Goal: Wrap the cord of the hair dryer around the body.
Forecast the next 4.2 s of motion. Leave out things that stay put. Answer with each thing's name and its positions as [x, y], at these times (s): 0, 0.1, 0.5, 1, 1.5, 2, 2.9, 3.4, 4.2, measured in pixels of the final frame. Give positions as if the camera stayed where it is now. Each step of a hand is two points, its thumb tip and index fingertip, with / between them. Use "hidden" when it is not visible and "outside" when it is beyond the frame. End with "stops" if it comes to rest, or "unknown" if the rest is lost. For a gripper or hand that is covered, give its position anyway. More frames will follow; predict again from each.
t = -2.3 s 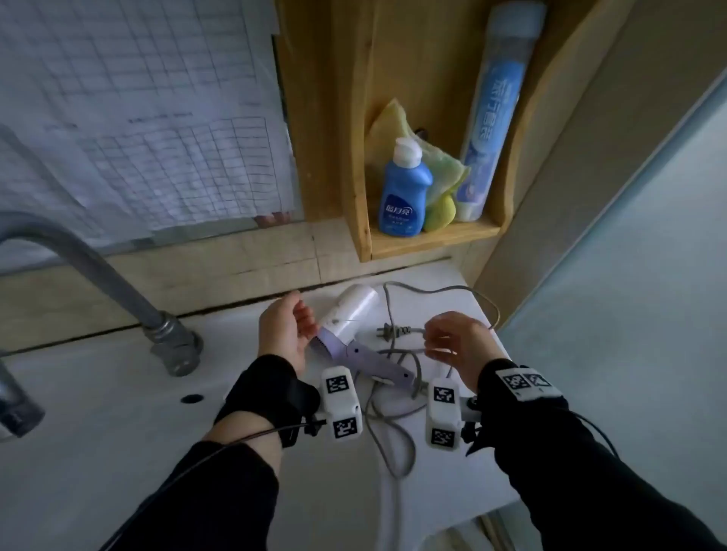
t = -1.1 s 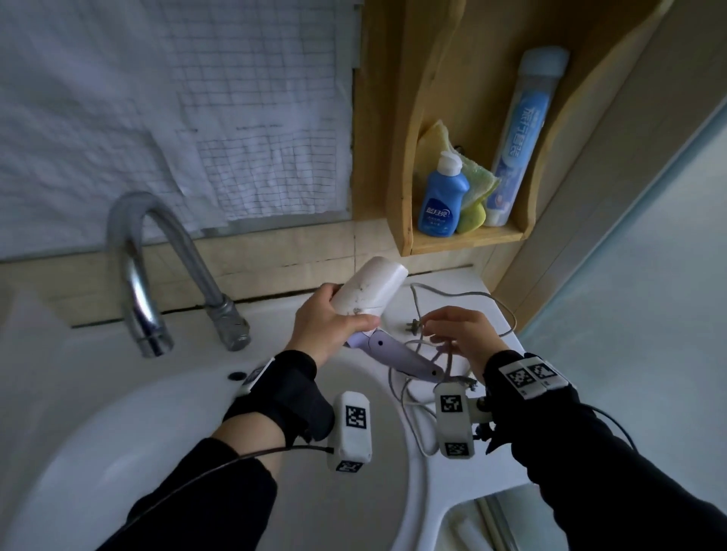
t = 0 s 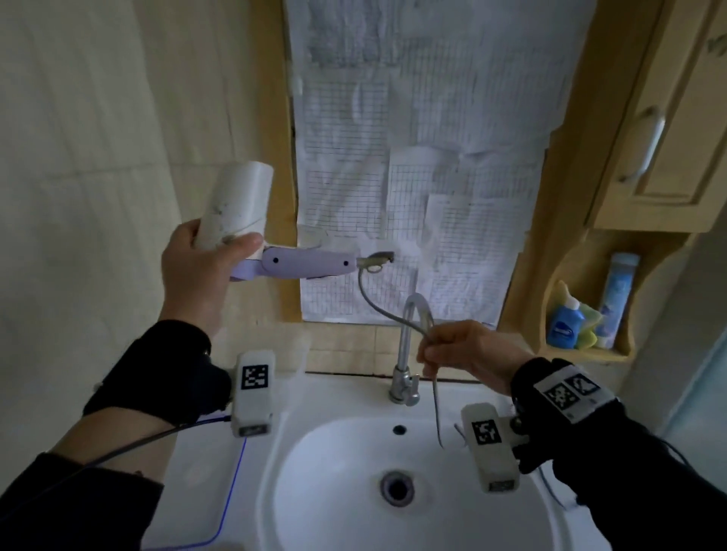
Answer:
white and purple hair dryer with cord: [259, 244] [229, 249] [282, 292] [275, 285] [289, 359] [293, 433] [293, 425] [278, 449] [298, 459]
left hand: [257, 234]/[229, 219] [223, 241]/[203, 233] [287, 292]/[253, 261] [260, 279]/[264, 264] [283, 348]/[262, 347] [291, 429]/[270, 405] [283, 432]/[285, 429] [282, 445]/[244, 433] [284, 459]/[287, 430]
right hand: [423, 359]/[420, 361] [418, 376]/[414, 376] [351, 333]/[334, 330] [349, 280]/[339, 290] [309, 423]/[314, 426] [329, 449]/[329, 452] [320, 473]/[313, 490] [334, 507]/[335, 519] [336, 425]/[346, 426]

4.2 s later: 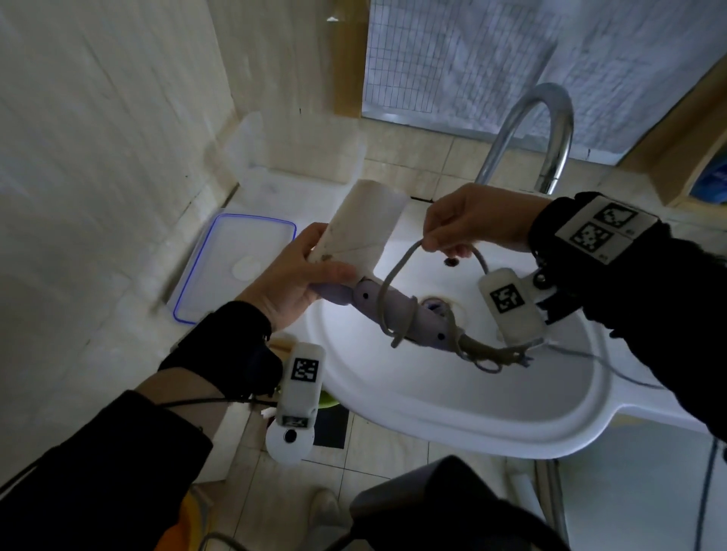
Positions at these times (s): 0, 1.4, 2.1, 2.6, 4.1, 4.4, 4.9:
white and purple hair dryer with cord: [369, 278] [369, 291] [372, 238] [364, 251] [390, 251] [381, 242] [372, 259]
left hand: [354, 276]/[352, 244] [365, 298]/[348, 249] [359, 242]/[354, 242] [366, 251]/[324, 232] [380, 257]/[383, 243] [375, 247]/[347, 234] [373, 262]/[330, 225]
right hand: [418, 249]/[432, 252] [426, 270]/[438, 274] [395, 295]/[382, 305] [388, 324]/[385, 331] [444, 263]/[433, 264] [397, 298]/[400, 328] [403, 348]/[406, 356]

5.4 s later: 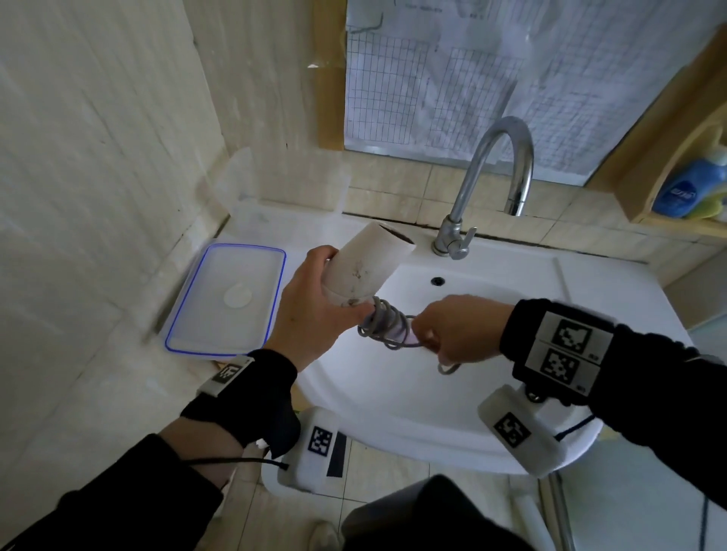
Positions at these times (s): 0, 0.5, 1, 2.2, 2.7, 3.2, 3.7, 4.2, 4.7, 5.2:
white and purple hair dryer with cord: [370, 291] [374, 293] [358, 289] [349, 256] [329, 246] [319, 246] [348, 273] [344, 257] [357, 236] [360, 251]
left hand: [375, 307]/[345, 261] [372, 301]/[350, 248] [334, 286]/[331, 262] [333, 251]/[319, 247] [325, 240]/[288, 235] [318, 247]/[273, 219] [340, 276]/[321, 226] [320, 256]/[322, 230] [350, 234]/[321, 223] [360, 254]/[319, 222]
right hand: [437, 351]/[431, 354] [444, 297]/[462, 291] [445, 252]/[468, 257] [407, 322]/[383, 306] [383, 346]/[388, 350] [398, 316]/[425, 327] [429, 247]/[441, 264] [429, 224]/[433, 259] [381, 271]/[391, 322] [388, 329]/[404, 339]

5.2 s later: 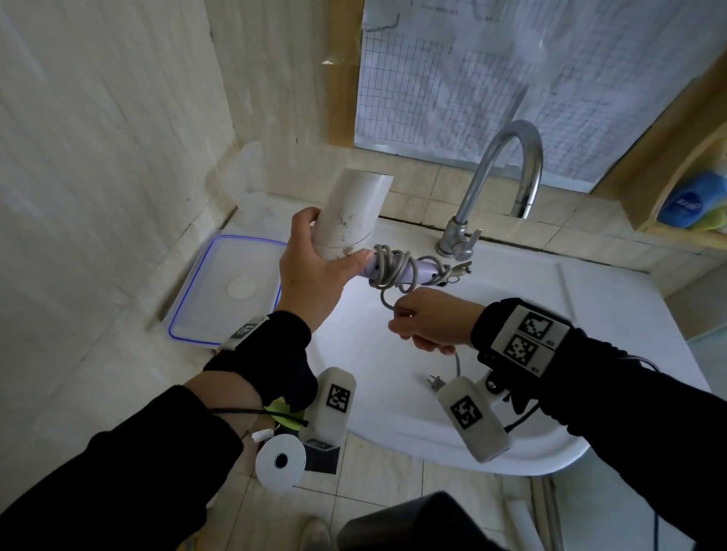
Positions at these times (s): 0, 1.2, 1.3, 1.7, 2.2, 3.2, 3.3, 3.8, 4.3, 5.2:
white and purple hair dryer with cord: [368, 245] [363, 271] [363, 263] [364, 247] [365, 251] [373, 305] [368, 304] [365, 257] [369, 258] [379, 297]
left hand: [368, 249]/[329, 215] [344, 269]/[335, 245] [348, 261]/[340, 244] [356, 242]/[327, 237] [363, 250]/[324, 223] [362, 313]/[351, 259] [352, 306]/[345, 258] [348, 257]/[339, 241] [368, 255]/[329, 228] [379, 306]/[353, 258]
right hand: [392, 324]/[407, 335] [446, 286]/[441, 293] [433, 288]/[424, 291] [405, 308]/[392, 321] [389, 326]/[381, 335] [450, 297]/[452, 296] [452, 294]/[455, 291] [424, 310]/[419, 321] [398, 354]/[396, 368] [442, 304]/[430, 307]

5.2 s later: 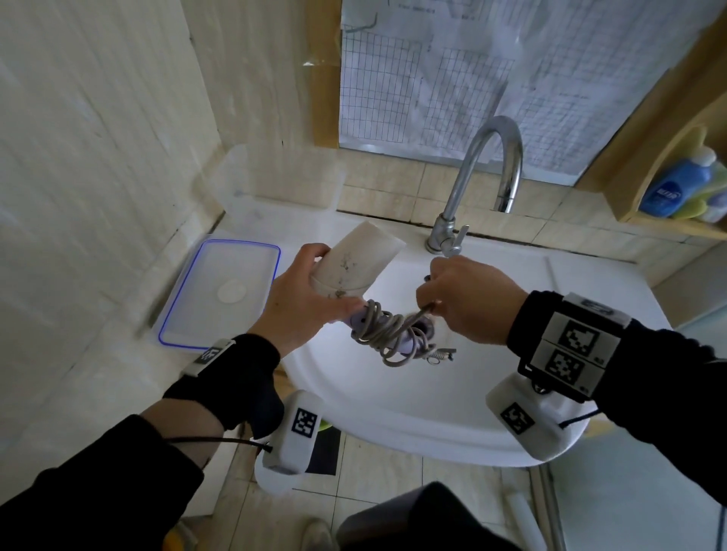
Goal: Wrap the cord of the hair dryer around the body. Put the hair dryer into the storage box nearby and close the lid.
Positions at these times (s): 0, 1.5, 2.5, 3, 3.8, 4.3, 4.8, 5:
white and purple hair dryer with cord: [366, 295] [246, 125] [266, 187] [266, 200] stops
left hand: [365, 304]/[338, 257] [247, 123]/[213, 92] [265, 186]/[250, 193] [251, 185]/[247, 191] [166, 260]/[166, 253] [166, 340]/[166, 341] [170, 345]/[168, 343] [157, 337]/[158, 335]
right hand: [427, 300]/[416, 304] [293, 176]/[304, 160] [297, 205]/[297, 197] [287, 222]/[288, 215] [231, 226]/[232, 223] [244, 260]/[244, 243] [238, 264]/[231, 235] [232, 256]/[235, 239]

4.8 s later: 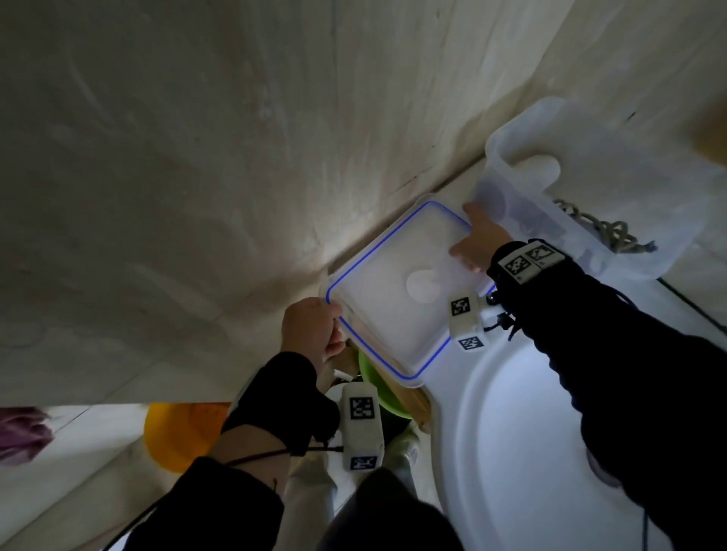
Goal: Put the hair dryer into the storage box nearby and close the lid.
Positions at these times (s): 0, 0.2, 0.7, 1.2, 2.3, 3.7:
clear box lid with blue rim: [411, 287] [410, 289] [423, 288] [559, 320] [637, 165] [589, 175]
left hand: [338, 310]/[338, 313] [332, 298]/[335, 301] [313, 244]/[320, 264] [472, 196]/[454, 232] [529, 115]/[526, 128] [499, 143]/[492, 152]
right hand: [449, 250]/[460, 206] [451, 239]/[462, 215] [549, 241]/[538, 264] outside [704, 268]/outside [672, 245]/[687, 258]

